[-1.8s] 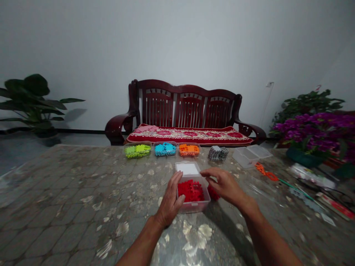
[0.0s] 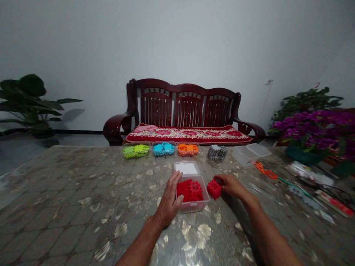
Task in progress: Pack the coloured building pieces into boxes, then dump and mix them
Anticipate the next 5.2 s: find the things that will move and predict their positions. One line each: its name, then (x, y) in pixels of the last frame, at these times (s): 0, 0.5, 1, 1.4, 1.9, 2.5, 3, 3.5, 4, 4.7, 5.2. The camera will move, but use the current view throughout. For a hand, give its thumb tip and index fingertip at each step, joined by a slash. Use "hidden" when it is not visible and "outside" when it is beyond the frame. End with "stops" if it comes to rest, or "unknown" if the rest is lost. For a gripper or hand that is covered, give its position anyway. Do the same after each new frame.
red building piece: (217, 180) (223, 174) (198, 186) hidden hidden hidden hidden hidden hidden hidden hidden
red building piece: hidden hidden hidden hidden hidden (215, 184) (190, 184) hidden hidden hidden hidden
red building piece: hidden hidden hidden hidden hidden hidden hidden hidden (212, 187) (194, 190) hidden
right hand: (223, 189)/(214, 185) (224, 179)/(221, 166) (205, 189)/(194, 177) (197, 193)/(196, 192) (209, 178)/(206, 178) (217, 189)/(216, 178) (192, 191)/(185, 180) (202, 181)/(196, 178) (214, 195)/(211, 186) (196, 200)/(185, 188) (210, 185)/(204, 177)

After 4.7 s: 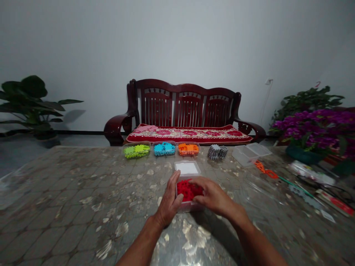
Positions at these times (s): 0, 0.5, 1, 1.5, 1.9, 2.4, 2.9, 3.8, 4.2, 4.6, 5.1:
red building piece: hidden hidden (212, 187) (215, 181) (202, 190) hidden hidden hidden hidden hidden hidden
red building piece: hidden hidden hidden hidden hidden hidden (213, 189) (194, 184) hidden hidden hidden
red building piece: hidden hidden hidden hidden hidden hidden hidden hidden hidden (212, 190) (215, 182)
right hand: (197, 199)/(185, 187) (210, 184)/(204, 176) (216, 194)/(213, 180) (220, 186)/(217, 171) (209, 194)/(198, 192) (210, 187)/(200, 184) (215, 195)/(213, 186) (201, 188)/(193, 182) (195, 189)/(189, 188) (216, 192)/(214, 178) (215, 186)/(214, 172)

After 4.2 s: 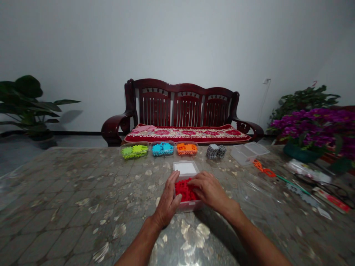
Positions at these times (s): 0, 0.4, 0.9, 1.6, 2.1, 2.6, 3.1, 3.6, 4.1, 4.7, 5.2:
clear lidded box of red pieces: (189, 193) (189, 193) (189, 193) (189, 193) (189, 192) (190, 193) (189, 190) (188, 189) (188, 189) (159, 176) (142, 170)
red building piece: hidden (211, 190) (213, 182) (187, 189) hidden hidden hidden hidden hidden hidden hidden
right hand: (193, 189)/(187, 188) (215, 191)/(212, 178) (214, 185)/(213, 171) (191, 187)/(184, 186) (202, 184)/(193, 182) (206, 180)/(199, 177) (205, 182)/(197, 176) (205, 183)/(197, 176) (205, 183)/(197, 175) (198, 188)/(193, 183) (196, 194)/(192, 188)

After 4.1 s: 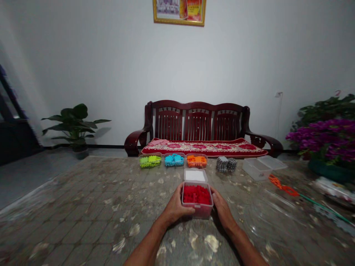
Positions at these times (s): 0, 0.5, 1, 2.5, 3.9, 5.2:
clear lidded box of red pieces: (197, 198) (170, 183) (156, 177) (160, 191) (204, 189) (209, 189)
left hand: (194, 213)/(187, 183) (168, 193)/(163, 173) (153, 186)/(150, 167) (151, 203)/(156, 177) (195, 202)/(198, 177) (185, 165)/(187, 162)
right hand: (213, 193)/(206, 186) (206, 198)/(202, 194) (205, 205)/(201, 199) (205, 207)/(200, 203) unknown

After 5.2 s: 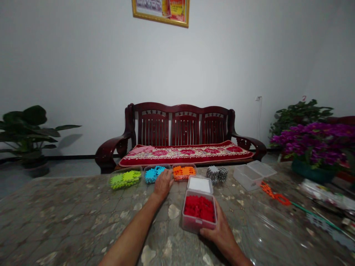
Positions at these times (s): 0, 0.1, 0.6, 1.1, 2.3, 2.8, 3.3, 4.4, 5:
clear lidded box of red pieces: (199, 211) (199, 211) (197, 210) (176, 214) (163, 211) stops
stack of grey building pieces: (212, 174) (212, 174) (212, 174) (212, 174) (213, 174) (212, 174) (206, 192) (202, 213) (202, 213)
left hand: (171, 180)/(173, 176) (169, 181)/(170, 178) (188, 225)/(187, 187) (173, 228)/(164, 193) (156, 227)/(150, 196) (156, 226)/(150, 196) (158, 225)/(153, 195) (157, 224)/(150, 196) (155, 225)/(151, 198)
right hand: (204, 231)/(211, 196) (204, 231)/(211, 196) (201, 231)/(208, 195) (212, 217)/(213, 195) (210, 182)/(219, 178) (210, 182)/(216, 180) (205, 202)/(211, 192) unknown

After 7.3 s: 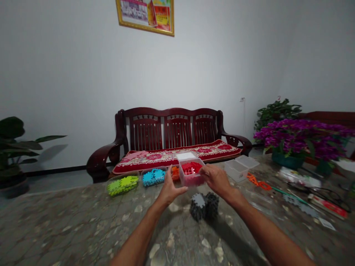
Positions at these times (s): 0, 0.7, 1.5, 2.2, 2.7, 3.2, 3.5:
clear lidded box of red pieces: (192, 172) (202, 169) stops
empty clear lidded box: (236, 171) (236, 171) (235, 166) (164, 226) (171, 235) (178, 240) (178, 241)
left hand: (186, 188)/(173, 166) (168, 212)/(171, 206) (169, 211)/(172, 207) unknown
right hand: (204, 174)/(201, 176) (210, 171)/(206, 170) (237, 170)/(236, 171) (180, 237)/(173, 237) (215, 201)/(216, 191) stops

